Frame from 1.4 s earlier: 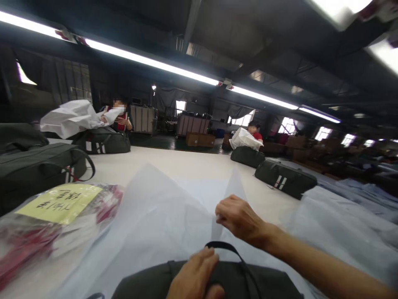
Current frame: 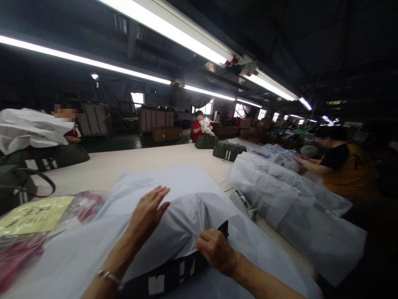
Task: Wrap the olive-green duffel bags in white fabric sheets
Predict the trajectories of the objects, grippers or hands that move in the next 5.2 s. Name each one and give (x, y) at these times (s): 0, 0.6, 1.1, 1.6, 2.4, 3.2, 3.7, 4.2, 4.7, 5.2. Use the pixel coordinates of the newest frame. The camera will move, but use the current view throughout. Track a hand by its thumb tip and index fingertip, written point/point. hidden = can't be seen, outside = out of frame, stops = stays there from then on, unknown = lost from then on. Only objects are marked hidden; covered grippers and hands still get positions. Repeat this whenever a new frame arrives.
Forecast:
white fabric sheet: (162, 239) (163, 226) (175, 229) (178, 231) (175, 231) (165, 239) (159, 249) (166, 257) (172, 255) (177, 271)
left hand: (165, 206)/(167, 194) (191, 229)/(195, 207) (198, 231)/(201, 205) (199, 234)/(205, 209) (196, 232)/(204, 212) (97, 214)/(82, 212) unknown
right hand: (199, 242)/(202, 250) (236, 205)/(224, 213) (242, 195)/(243, 198) (246, 199)/(247, 200) (223, 236)/(224, 236) (188, 217)/(184, 206) (188, 218)/(184, 206) (188, 217)/(184, 206) (192, 228)/(188, 206) (204, 246)/(200, 219)

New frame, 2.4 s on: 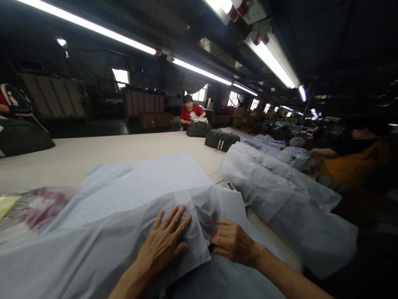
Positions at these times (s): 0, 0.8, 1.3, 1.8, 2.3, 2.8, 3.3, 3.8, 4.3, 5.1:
white fabric sheet: (152, 245) (138, 258) (128, 272) (137, 283) (146, 280) outside outside outside outside outside
left hand: (181, 241)/(192, 217) (23, 236)/outside unknown
right hand: (214, 250)/(215, 247) (171, 225)/(167, 209) (170, 226)/(167, 209) (170, 225)/(167, 208) (175, 241)/(171, 211) (189, 267)/(186, 229) outside outside (209, 283)/(210, 272) (185, 244)/(189, 234)

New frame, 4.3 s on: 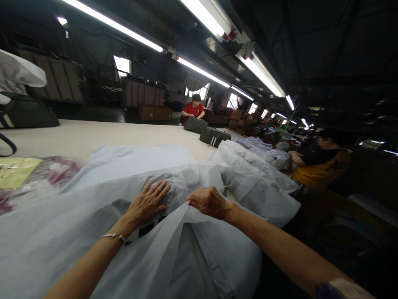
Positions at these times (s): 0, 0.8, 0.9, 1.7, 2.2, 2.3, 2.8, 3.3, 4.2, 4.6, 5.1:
white fabric sheet: (152, 228) (157, 220) (156, 216) (146, 224) (143, 234) (145, 227) (144, 211) (141, 210) (164, 198) (165, 195) (161, 193)
left hand: (164, 203)/(170, 187) (158, 198)/(170, 188) (159, 198)/(171, 188) (103, 229)/(104, 240) unknown
right hand: (187, 203)/(188, 203) (175, 185)/(178, 183) (171, 176)/(175, 175) (164, 177)/(169, 179) (166, 177)/(169, 180) (166, 177)/(169, 179) (164, 172)/(169, 176) (165, 173)/(169, 176) (195, 154)/(195, 156) (223, 184)/(219, 190) (218, 161)/(219, 163)

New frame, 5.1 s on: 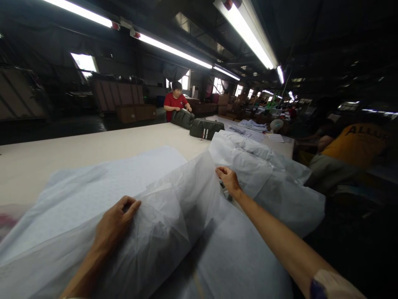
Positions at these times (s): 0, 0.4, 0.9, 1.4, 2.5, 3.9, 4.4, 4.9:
white fabric sheet: (146, 228) (143, 239) (141, 243) (143, 236) (138, 233) (162, 205) stops
left hand: (138, 201)/(135, 207) (137, 201)/(134, 207) (137, 203)/(136, 208) (136, 204)/(135, 208) (159, 219)/(155, 200) unknown
right hand: (217, 169)/(218, 169) (185, 243)/(188, 235) (186, 220)/(187, 219) (170, 211)/(165, 198) (152, 208)/(149, 196) (225, 183)/(226, 186) (232, 186)/(232, 187) unknown

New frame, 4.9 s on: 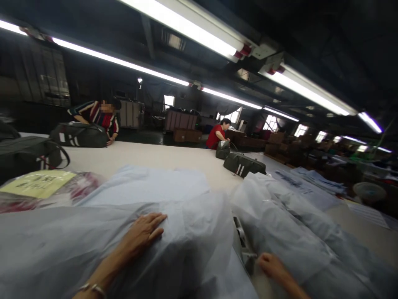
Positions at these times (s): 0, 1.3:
left hand: (163, 226)/(167, 215) (167, 240)/(172, 221)

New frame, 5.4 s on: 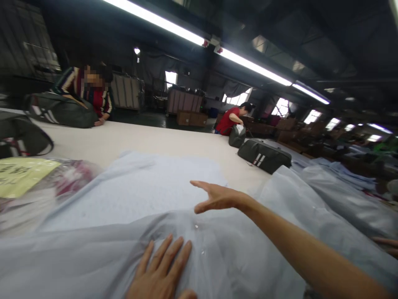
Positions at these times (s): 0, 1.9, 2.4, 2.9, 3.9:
white fabric sheet: (168, 257) (168, 257) (168, 257) (145, 272) (138, 278)
piece of clear tape: hidden (312, 275) (294, 255) (263, 220) (87, 247)
right hand: (195, 217)/(191, 185) (318, 272)/(314, 275) unknown

